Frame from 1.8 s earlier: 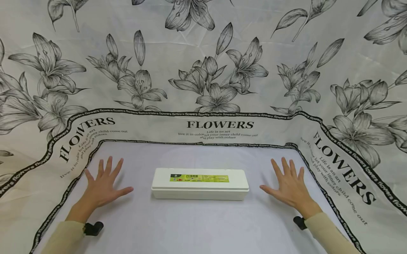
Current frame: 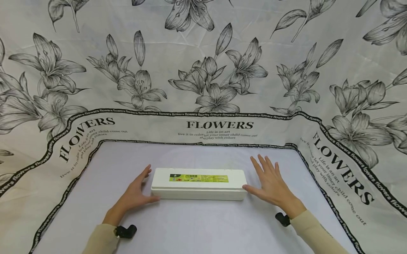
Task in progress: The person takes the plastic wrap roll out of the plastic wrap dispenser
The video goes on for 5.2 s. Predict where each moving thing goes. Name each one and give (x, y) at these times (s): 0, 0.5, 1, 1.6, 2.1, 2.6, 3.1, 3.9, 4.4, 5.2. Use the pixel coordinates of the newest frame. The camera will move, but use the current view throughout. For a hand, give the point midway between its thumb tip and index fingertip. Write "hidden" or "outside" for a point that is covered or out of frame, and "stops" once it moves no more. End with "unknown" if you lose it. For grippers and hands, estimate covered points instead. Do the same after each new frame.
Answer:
right hand: (254, 171) (242, 175) (234, 177) (229, 179) stops

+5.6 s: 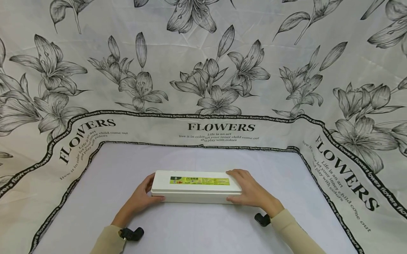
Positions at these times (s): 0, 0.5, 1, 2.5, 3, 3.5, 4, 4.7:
white dispenser lid with yellow-green label: (200, 182) (200, 181) (201, 179) (212, 167) (221, 164) (230, 162) (238, 161) (244, 163)
right hand: (232, 185) (232, 183) (232, 182) (244, 175) (252, 174) (261, 174) (268, 175) (273, 178)

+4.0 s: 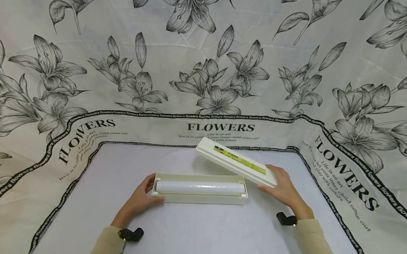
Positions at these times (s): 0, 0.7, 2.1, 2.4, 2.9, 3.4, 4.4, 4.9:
white dispenser lid with yellow-green label: (238, 161) (243, 163) (258, 171) (264, 172) (272, 174) (277, 176) (288, 178) (291, 178)
right hand: (267, 175) (272, 178) (287, 185) (292, 187) (300, 190) (305, 193) (316, 196) (319, 196)

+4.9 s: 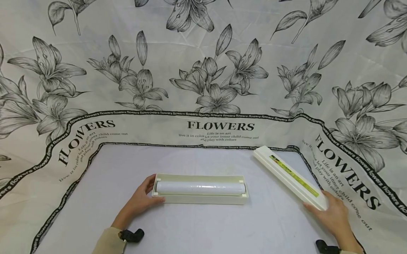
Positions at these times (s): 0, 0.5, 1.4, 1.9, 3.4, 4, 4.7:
right hand: (320, 196) (323, 196) (321, 197) (319, 198) (287, 185) (275, 184) (260, 182)

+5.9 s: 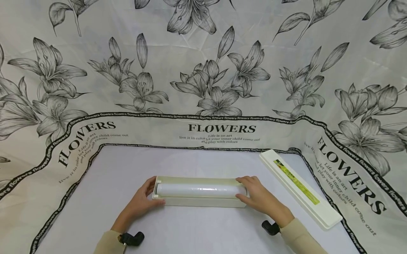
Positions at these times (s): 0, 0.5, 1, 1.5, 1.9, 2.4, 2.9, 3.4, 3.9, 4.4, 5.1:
plastic wrap roll: (202, 190) (202, 190) (202, 190) (202, 190) (202, 190) (201, 190) (202, 190) (202, 189) (202, 189) (203, 189) (213, 179)

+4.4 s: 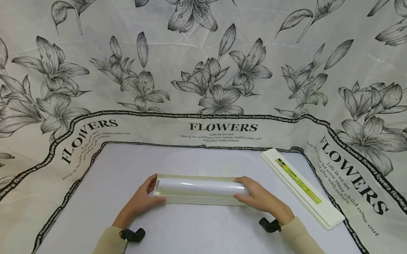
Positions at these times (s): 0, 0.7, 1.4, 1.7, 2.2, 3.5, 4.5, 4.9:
plastic wrap roll: (204, 187) (214, 177) (221, 173) (225, 172) (232, 171) (237, 169) (244, 170) (251, 177)
right hand: (239, 188) (247, 183) (254, 182) (257, 182) (263, 182) (267, 181) (274, 183) (281, 189)

